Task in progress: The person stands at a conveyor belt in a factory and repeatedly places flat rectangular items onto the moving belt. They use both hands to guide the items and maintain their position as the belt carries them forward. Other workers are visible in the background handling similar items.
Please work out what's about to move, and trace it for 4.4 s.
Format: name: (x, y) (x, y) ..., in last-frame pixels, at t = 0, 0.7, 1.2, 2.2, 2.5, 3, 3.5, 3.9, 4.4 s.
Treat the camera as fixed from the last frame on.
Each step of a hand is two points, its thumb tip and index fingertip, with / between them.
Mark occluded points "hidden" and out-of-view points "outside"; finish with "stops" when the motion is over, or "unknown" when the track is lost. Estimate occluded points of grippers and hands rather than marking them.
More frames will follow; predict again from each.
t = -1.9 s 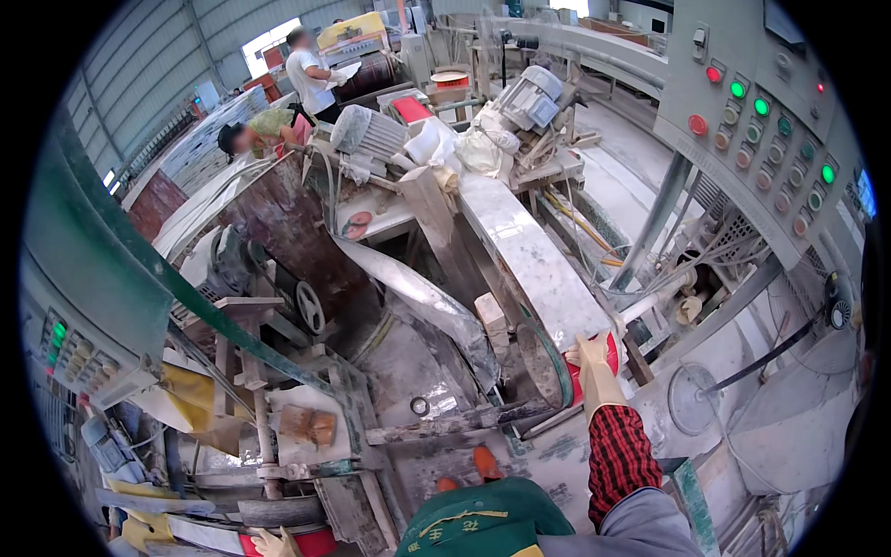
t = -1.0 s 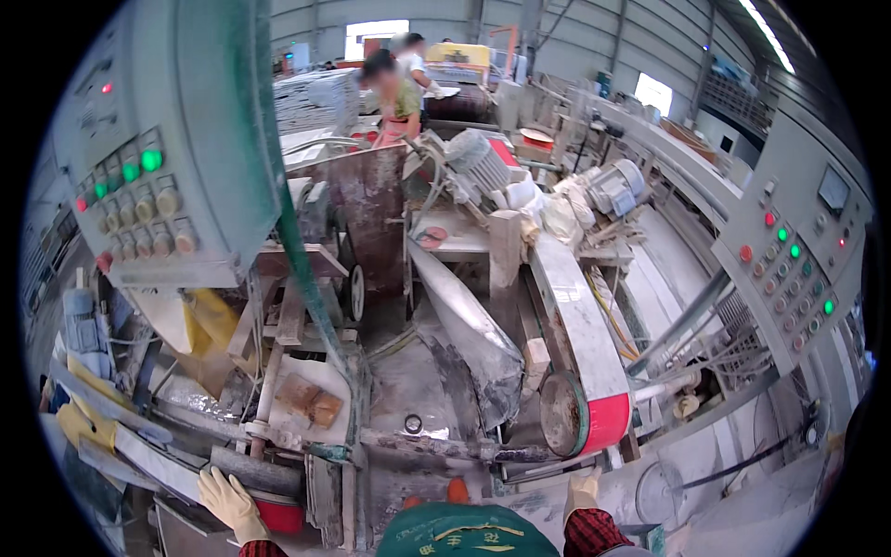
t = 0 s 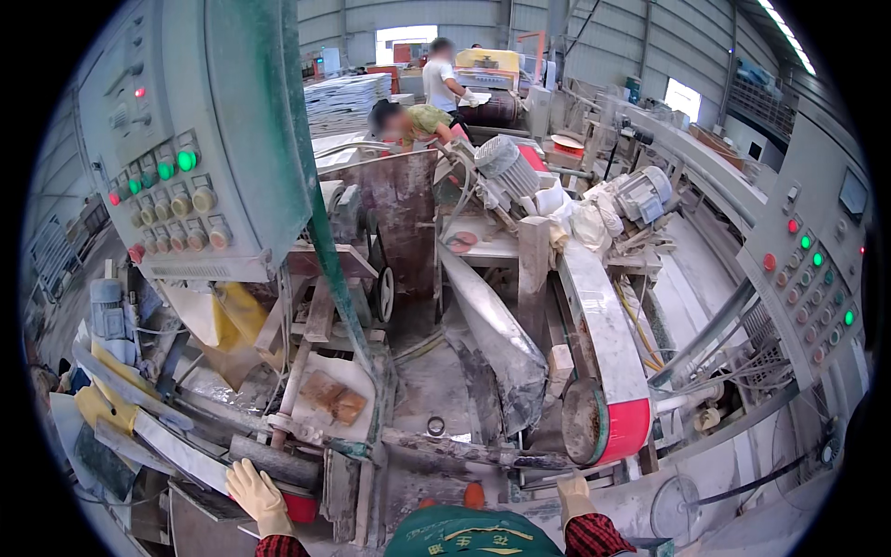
white marble tile: hidden hidden hidden (228, 482) (205, 470) (241, 482) (506, 406) (624, 406) (622, 398)
left hand: (261, 476)/(243, 463) (271, 479)/(250, 464) (278, 482)/(256, 467) (286, 481)/(261, 465) (245, 462)/(213, 452) (265, 481)/(245, 467) (506, 448)/(514, 414) (332, 434)/(322, 414) (258, 477)/(232, 465)
right hand: (557, 478)/(572, 472) (543, 483)/(550, 478) (540, 485)/(545, 475) (535, 485)/(539, 477) (533, 484)/(537, 478) (524, 490)/(525, 485) (491, 430)/(499, 408) (611, 414)/(639, 411) (625, 412)/(644, 402)

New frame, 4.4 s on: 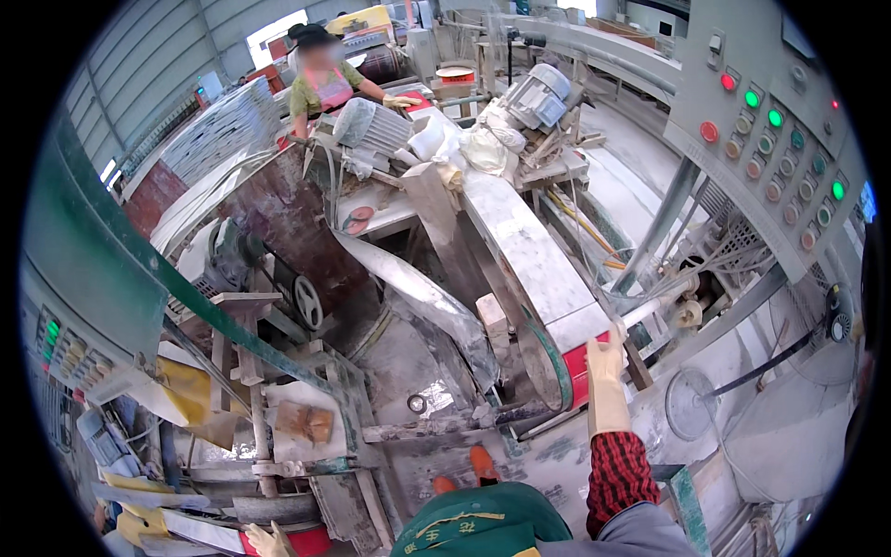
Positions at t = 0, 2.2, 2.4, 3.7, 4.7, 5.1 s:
white marble tile: (579, 327) (567, 306) (567, 306) (567, 306) hidden hidden
white marble tile: hidden (401, 427) (485, 387) (581, 335) (573, 324) (573, 324)
left hand: (271, 524)/(247, 523) (412, 448)/(403, 417) (397, 451)/(382, 420) (277, 530)/(243, 523) (234, 527)/(218, 528) (238, 523)/(223, 528)
right hand: (588, 342)/(607, 323) (400, 434)/(409, 406) (487, 389)/(514, 362) (578, 347)/(606, 342) (541, 420)/(543, 404) (561, 441)/(561, 423)

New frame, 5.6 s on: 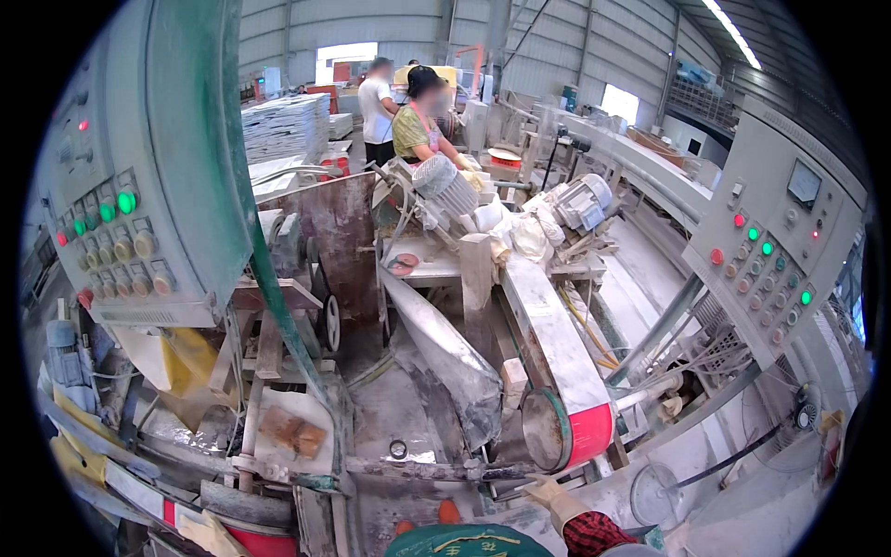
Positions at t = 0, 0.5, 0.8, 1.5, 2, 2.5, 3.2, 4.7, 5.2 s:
white marble tile: (194, 524) (236, 528) (381, 485) (609, 410) (602, 398) (596, 409) (586, 394) stops
left hand: (203, 510)/(178, 511) (257, 534)/(222, 520) (384, 500)/(358, 466) (241, 478)/(223, 464) (228, 530)/(211, 516) (219, 505)/(191, 494) (216, 515)/(198, 510) (231, 520)/(208, 512) (236, 522)/(213, 514)
right hand: (523, 489)/(525, 478) (476, 497)/(476, 486) (432, 478)/(426, 468) (580, 425)/(608, 414) (580, 422)/(609, 422) (591, 432)/(592, 432) (540, 467)/(545, 458) (524, 488)/(535, 474) (519, 490)/(528, 476)

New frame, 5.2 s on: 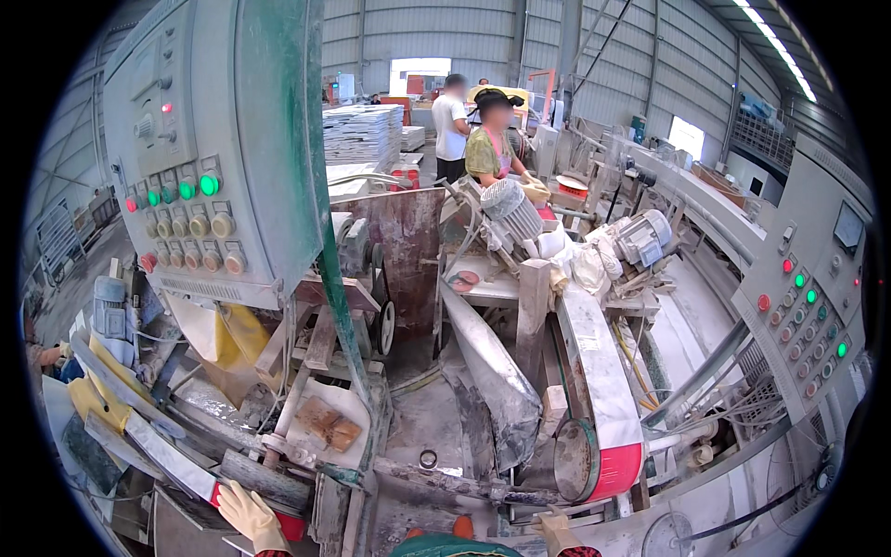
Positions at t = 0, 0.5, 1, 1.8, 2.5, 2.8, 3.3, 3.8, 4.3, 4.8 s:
white marble tile: hidden hidden (202, 486) (209, 489) (213, 486) (225, 495) (298, 451) (498, 452) (616, 444) (622, 434)
right hand: (537, 515)/(549, 504) (533, 518)/(544, 507) (529, 519)/(538, 507) (529, 517)/(540, 505) (536, 512)/(545, 502) (510, 512)/(517, 500) (477, 486)/(474, 480) (503, 462)/(515, 437) (609, 451)/(631, 444) (623, 452)/(649, 441)

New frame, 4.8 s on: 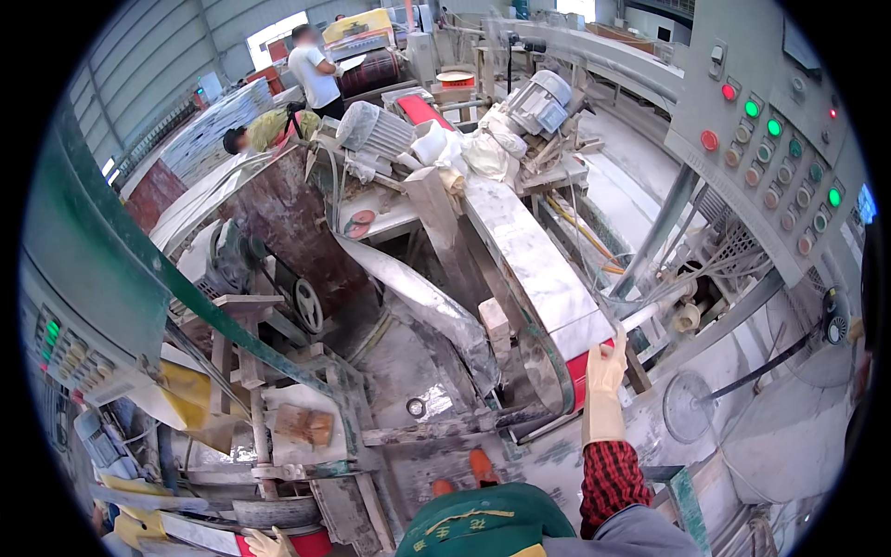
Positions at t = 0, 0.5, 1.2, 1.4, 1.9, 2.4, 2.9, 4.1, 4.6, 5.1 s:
white marble tile: hidden hidden (226, 545) (226, 545) (227, 540) (250, 542) (398, 421) (586, 340) (576, 340) (576, 340)
left hand: (275, 527)/(248, 529) (262, 522)/(237, 523) (248, 520)/(234, 521) (249, 522)/(234, 522) (248, 529)/(226, 529) (280, 535)/(250, 530) (426, 445)/(414, 410) (270, 528)/(246, 528) (255, 519)/(229, 514) (256, 517)/(240, 518)
right hand: (596, 348)/(622, 327) (590, 360)/(600, 347) (579, 407)/(577, 406) (541, 404)/(540, 399) (553, 407)/(554, 400) (502, 438)/(503, 428) (409, 432)/(408, 403) (581, 350)/(616, 345) (602, 373)/(615, 363) (580, 429)/(585, 421)

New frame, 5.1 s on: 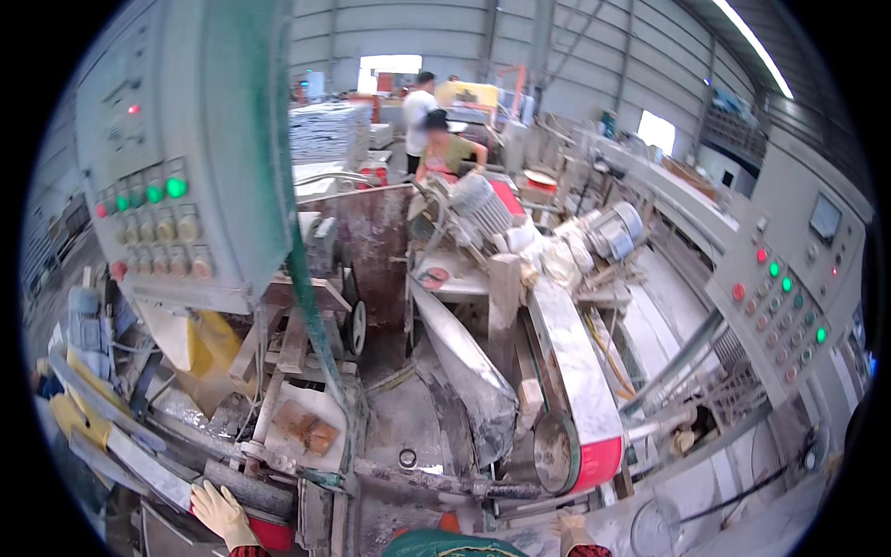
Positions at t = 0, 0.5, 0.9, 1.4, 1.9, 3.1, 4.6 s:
white marble tile: (174, 490) (174, 490) (174, 490) (174, 490) (174, 490) (172, 497) (571, 442)
left hand: (222, 491)/(203, 484) (227, 498)/(206, 490) (232, 502)/(210, 492) (240, 505)/(214, 494) (248, 510)/(220, 497) (211, 490)/(180, 480) (333, 474)/(328, 452)
right hand: (559, 514)/(564, 509) (522, 489)/(528, 481) (532, 508)/(538, 502) (523, 506)/(529, 499) (520, 508)/(526, 500) unknown

